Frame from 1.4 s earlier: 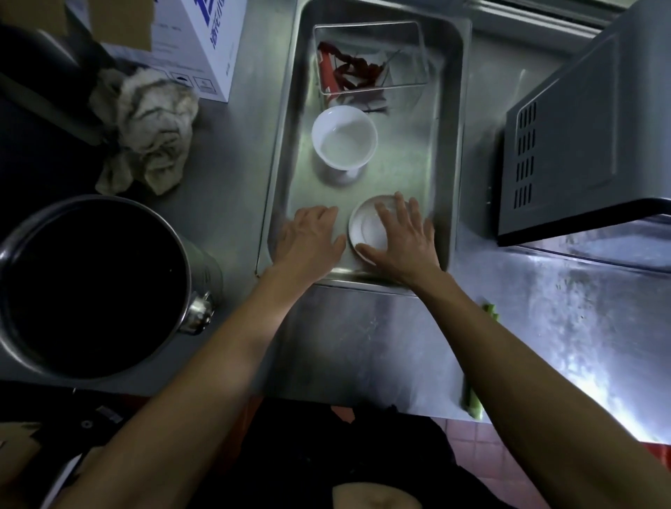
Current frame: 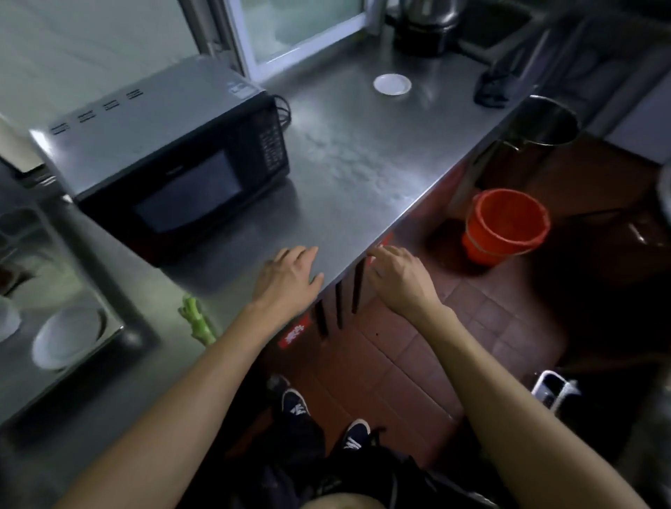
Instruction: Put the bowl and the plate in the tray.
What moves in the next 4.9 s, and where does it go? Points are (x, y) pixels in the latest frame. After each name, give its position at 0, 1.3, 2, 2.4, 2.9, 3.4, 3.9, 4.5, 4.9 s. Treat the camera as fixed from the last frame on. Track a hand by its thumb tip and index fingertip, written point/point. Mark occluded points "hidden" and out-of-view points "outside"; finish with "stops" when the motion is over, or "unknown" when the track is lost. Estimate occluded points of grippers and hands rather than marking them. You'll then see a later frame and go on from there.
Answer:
small white plate: (392, 84) (392, 84) (392, 84) (392, 84) (392, 84) (392, 84) (392, 86) (392, 103) (378, 131)
left hand: (321, 270)/(313, 242) (432, 149)/(427, 137) (451, 109)/(440, 100) (424, 97)/(412, 91) (401, 97)/(389, 94) (392, 84)/(378, 81) (394, 87)/(379, 85) (393, 106)/(378, 108) (386, 151)/(365, 153)
right hand: (373, 269)/(368, 257) (473, 155)/(472, 144) (482, 104)/(476, 94) (453, 96)/(448, 85) (420, 97)/(415, 83) (401, 94)/(392, 77) (392, 95)/(375, 78) (398, 114)/(376, 97) (394, 145)/(361, 127)

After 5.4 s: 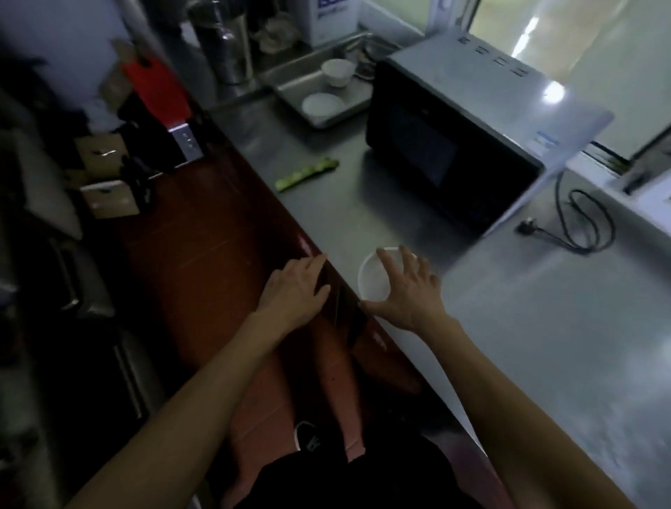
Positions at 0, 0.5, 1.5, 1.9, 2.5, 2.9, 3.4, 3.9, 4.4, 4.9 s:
small white plate: (389, 279) (321, 227) (339, 175) (340, 171) (336, 147) (324, 100) (319, 86) (319, 101) (321, 106) (321, 106)
green vegetable stalk: (307, 174) (307, 174) (315, 166) (314, 162) (307, 123) (297, 79) (300, 48) (305, 58) (314, 66) (324, 95)
left hand: (329, 282)/(323, 249) (270, 240)/(267, 226) (309, 173)/(309, 166) (306, 165)/(310, 160) (299, 127)/(305, 121) (289, 83)/(293, 76) (291, 50)/(298, 47) (296, 60)/(305, 53) (306, 65)/(314, 63) (314, 94)/(324, 93)
right hand: (360, 305)/(381, 248) (301, 252)/(314, 203) (314, 187)/(340, 159) (312, 176)/(346, 156) (309, 152)/(342, 131) (302, 112)/(330, 84) (298, 87)/(328, 73) (298, 101)/(327, 89) (311, 89)/(335, 77) (330, 104)/(340, 89)

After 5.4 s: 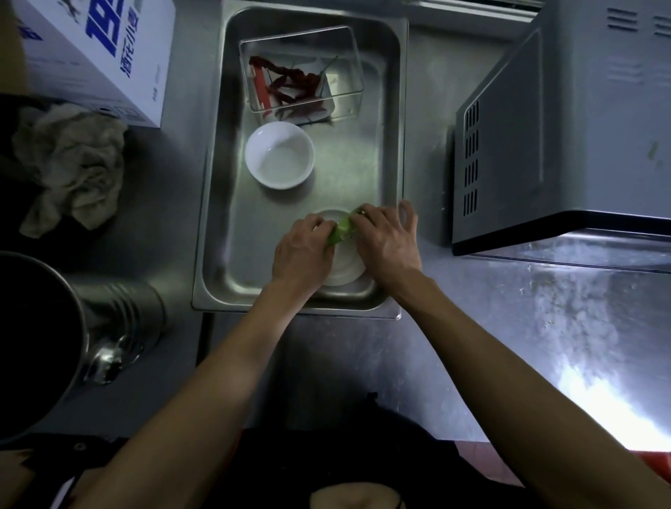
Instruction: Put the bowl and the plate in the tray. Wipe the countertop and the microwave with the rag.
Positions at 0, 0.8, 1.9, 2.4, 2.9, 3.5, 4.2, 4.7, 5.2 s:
green vegetable stalk: (335, 233) (328, 240) (332, 250) stops
left hand: (328, 244)/(331, 229) (325, 261)/(320, 240) (455, 412)/(455, 373) (612, 505)/(629, 459) outside outside outside outside outside
right hand: (367, 233)/(360, 221) (362, 253)/(355, 231) (509, 427)/(528, 388) outside outside outside outside outside outside

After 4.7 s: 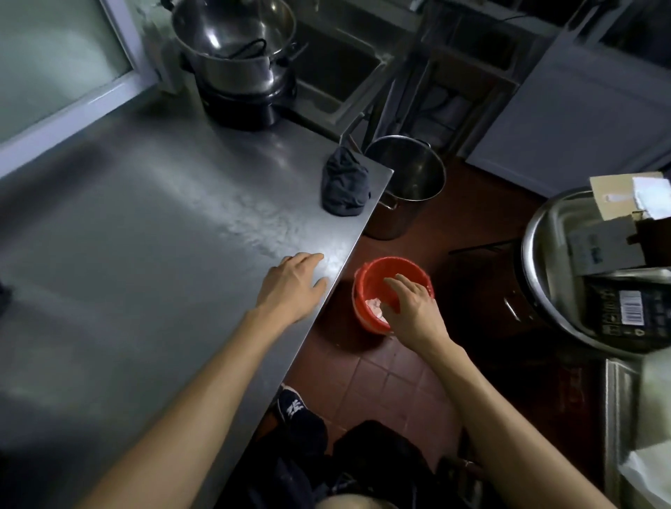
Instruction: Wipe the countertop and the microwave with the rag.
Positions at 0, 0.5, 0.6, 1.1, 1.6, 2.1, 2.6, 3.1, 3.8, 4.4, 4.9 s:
dark grey rag: (345, 183) (345, 183) (345, 183) (344, 178) (333, 184) (330, 189) (307, 211) (228, 303) outside outside outside
left hand: (324, 275)/(319, 252) (314, 242)/(308, 225) (319, 228)/(312, 212) (357, 190)/(338, 179) (322, 200)/(317, 181) (334, 209)/(323, 182) (311, 228)/(301, 204) (243, 338)/(217, 317) outside outside outside
right hand: (382, 306)/(387, 281) (370, 252)/(369, 236) (370, 238)/(366, 222) (368, 182)/(356, 167) (350, 188)/(343, 173) (349, 198)/(336, 178) (333, 213)/(317, 197) (267, 301)/(239, 288) outside outside outside

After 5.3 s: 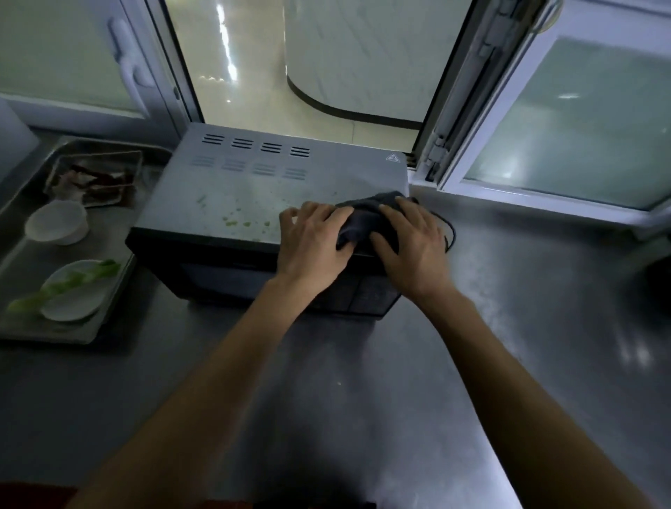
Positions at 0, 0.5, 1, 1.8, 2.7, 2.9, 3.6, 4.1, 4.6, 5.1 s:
dark grey rag: (368, 219) (357, 217) (322, 213) (203, 191) (296, 199) (348, 211) (362, 211) (244, 193) (185, 211) (294, 249)
left hand: (349, 241)/(346, 212) (323, 228)/(323, 215) (255, 233)/(250, 215) (136, 219)/(144, 211) (229, 229)/(231, 215) (285, 237)/(285, 222) (292, 241)/(290, 226) (159, 223)/(159, 200) (120, 232)/(133, 191) (211, 252)/(227, 228)
right hand: (378, 236)/(385, 208) (349, 231)/(364, 200) (315, 229)/(322, 195) (180, 205)/(201, 172) (281, 210)/(300, 182) (335, 222)/(352, 193) (349, 217)/(362, 191) (221, 206)/(242, 175) (158, 225)/(187, 190) (283, 271)/(303, 237)

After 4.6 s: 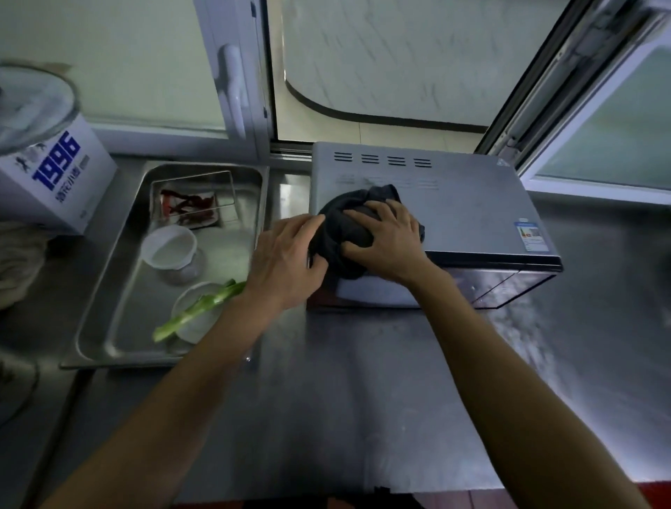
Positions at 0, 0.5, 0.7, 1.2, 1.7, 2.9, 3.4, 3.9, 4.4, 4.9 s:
dark grey rag: (360, 229) (459, 255) (488, 261) (517, 274) (464, 283) (380, 289) (484, 288) (497, 296) (407, 296) (336, 303)
left hand: (318, 254)/(318, 215) (403, 265)/(407, 242) (440, 276)/(446, 252) (458, 279)/(471, 255) (414, 274)/(433, 255) (361, 283)/(377, 257) (467, 292)/(482, 268) (468, 282)/(488, 262) (377, 282)/(400, 267) (313, 291)/(337, 281)
right hand: (344, 244)/(350, 209) (451, 277)/(466, 244) (476, 281)/(501, 250) (493, 289)/(536, 277) (443, 286)/(481, 283) (359, 290)/(393, 290) (480, 290)/(499, 297) (496, 292)/(510, 297) (396, 295)/(417, 300) (326, 308)/(346, 292)

